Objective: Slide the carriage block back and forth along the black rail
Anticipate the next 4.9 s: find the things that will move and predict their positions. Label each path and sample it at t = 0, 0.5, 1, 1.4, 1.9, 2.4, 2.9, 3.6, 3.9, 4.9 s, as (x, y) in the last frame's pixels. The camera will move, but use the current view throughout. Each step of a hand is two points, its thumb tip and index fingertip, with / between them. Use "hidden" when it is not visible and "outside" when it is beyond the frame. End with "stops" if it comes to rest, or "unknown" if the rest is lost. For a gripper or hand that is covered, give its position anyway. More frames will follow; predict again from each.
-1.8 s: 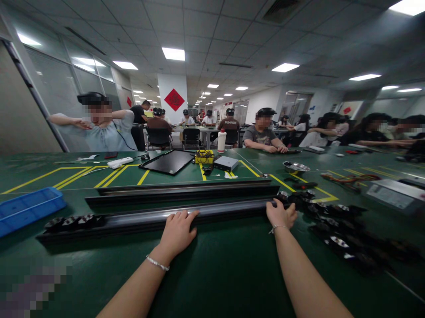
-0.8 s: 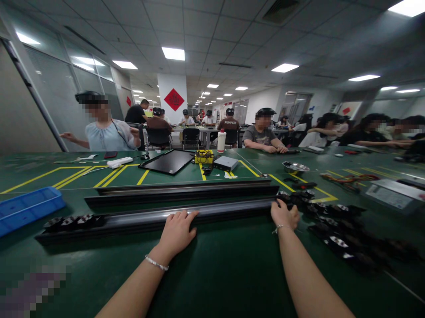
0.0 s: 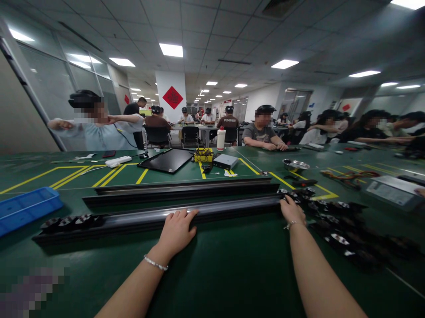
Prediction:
black carriage block: (87, 220) (87, 220) (87, 220) (87, 220) (84, 220) (87, 220) (90, 218) (94, 217) (95, 217) (103, 216)
left hand: (194, 227)/(198, 211) (194, 227)/(198, 211) (194, 228)/(197, 211) (171, 210)/(171, 202) (116, 212)/(96, 209) (118, 212)/(99, 211) (117, 213)/(101, 211) (116, 213)/(104, 212) (116, 213)/(105, 211) (117, 212)/(98, 212)
right hand: (282, 199)/(287, 196) (282, 197)/(292, 193) (290, 197)/(297, 194) (258, 194)/(260, 186) (249, 198)/(244, 197) stops

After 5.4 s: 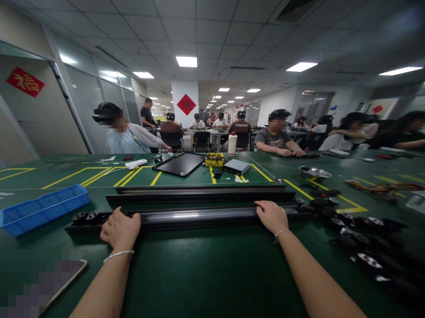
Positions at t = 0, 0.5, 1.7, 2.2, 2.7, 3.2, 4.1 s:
black carriage block: (125, 214) (125, 216) (127, 216) (129, 217) (131, 216) (131, 216) (138, 215)
left hand: (135, 212)/(119, 209) (134, 214)/(117, 210) (136, 215)/(123, 216) (137, 215)/(126, 215) (138, 215)/(128, 215) (138, 215)/(129, 216) (131, 218)/(133, 216)
right hand: (260, 207)/(255, 204) (258, 208)/(256, 201) (242, 214)/(239, 206) stops

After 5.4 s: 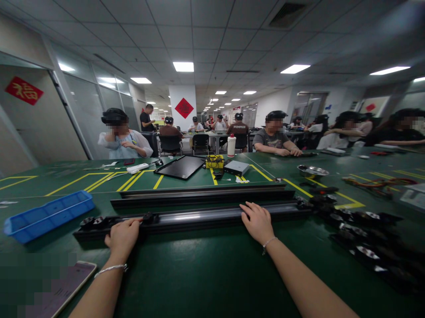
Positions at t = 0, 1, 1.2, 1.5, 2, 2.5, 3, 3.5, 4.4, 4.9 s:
black carriage block: (150, 217) (153, 218) (156, 217) (157, 216) (158, 217) (160, 217) (161, 216) (161, 217) stops
left hand: (135, 221)/(140, 220) (140, 220)/(147, 222) (143, 222)/(150, 221) (144, 222)/(151, 221) (145, 222)/(152, 221) (146, 221)/(154, 221) (148, 221)/(153, 220) (150, 222)/(154, 220) (153, 222)/(158, 220) (156, 222)/(159, 221)

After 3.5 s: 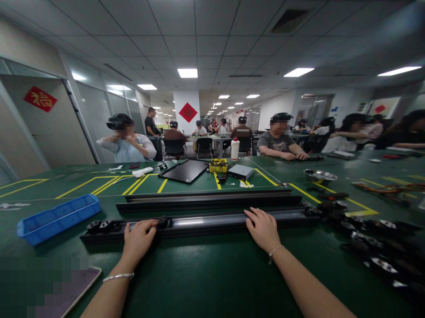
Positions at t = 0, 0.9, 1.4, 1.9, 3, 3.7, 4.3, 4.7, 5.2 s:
black carriage block: (165, 222) (167, 222) (168, 221) (168, 221) (171, 221) (175, 221) (175, 221) (177, 220) (179, 220)
left hand: (154, 227)/(158, 225) (157, 227)/(162, 224) (159, 227)/(163, 226) (159, 227)/(163, 224) (163, 228)/(167, 224) (166, 229)/(170, 224) (167, 229)/(170, 223) (169, 230)/(172, 223) (171, 232)/(173, 222)

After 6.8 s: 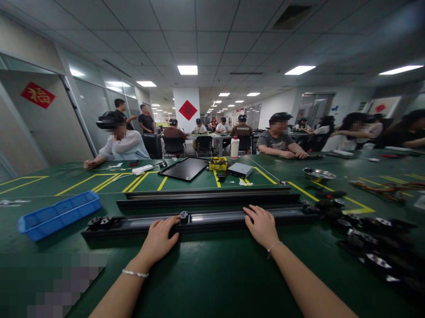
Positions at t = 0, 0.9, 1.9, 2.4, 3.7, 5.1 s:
black carriage block: (185, 216) (187, 216) (189, 216) (189, 216) (192, 217) (196, 216)
left hand: (176, 233)/(180, 221) (177, 235)/(180, 222) (177, 234)/(182, 221) (178, 234)/(183, 221) (182, 238)/(187, 222) (183, 239)/(190, 220)

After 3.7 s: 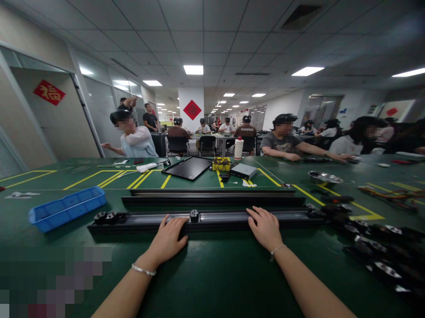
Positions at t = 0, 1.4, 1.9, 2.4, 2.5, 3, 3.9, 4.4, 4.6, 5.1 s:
black carriage block: (195, 216) (199, 215) (199, 215) (198, 214) (199, 213) (200, 215) (201, 217) (204, 215) (205, 215) (209, 216)
right hand: (251, 218)/(247, 210) (251, 218)/(248, 211) (208, 233)/(204, 221) (208, 233)/(203, 220) (209, 233)/(203, 220) (211, 232)/(204, 220) (211, 233)/(204, 222) (215, 233)/(208, 222) (216, 232)/(208, 221) (221, 230)/(212, 222)

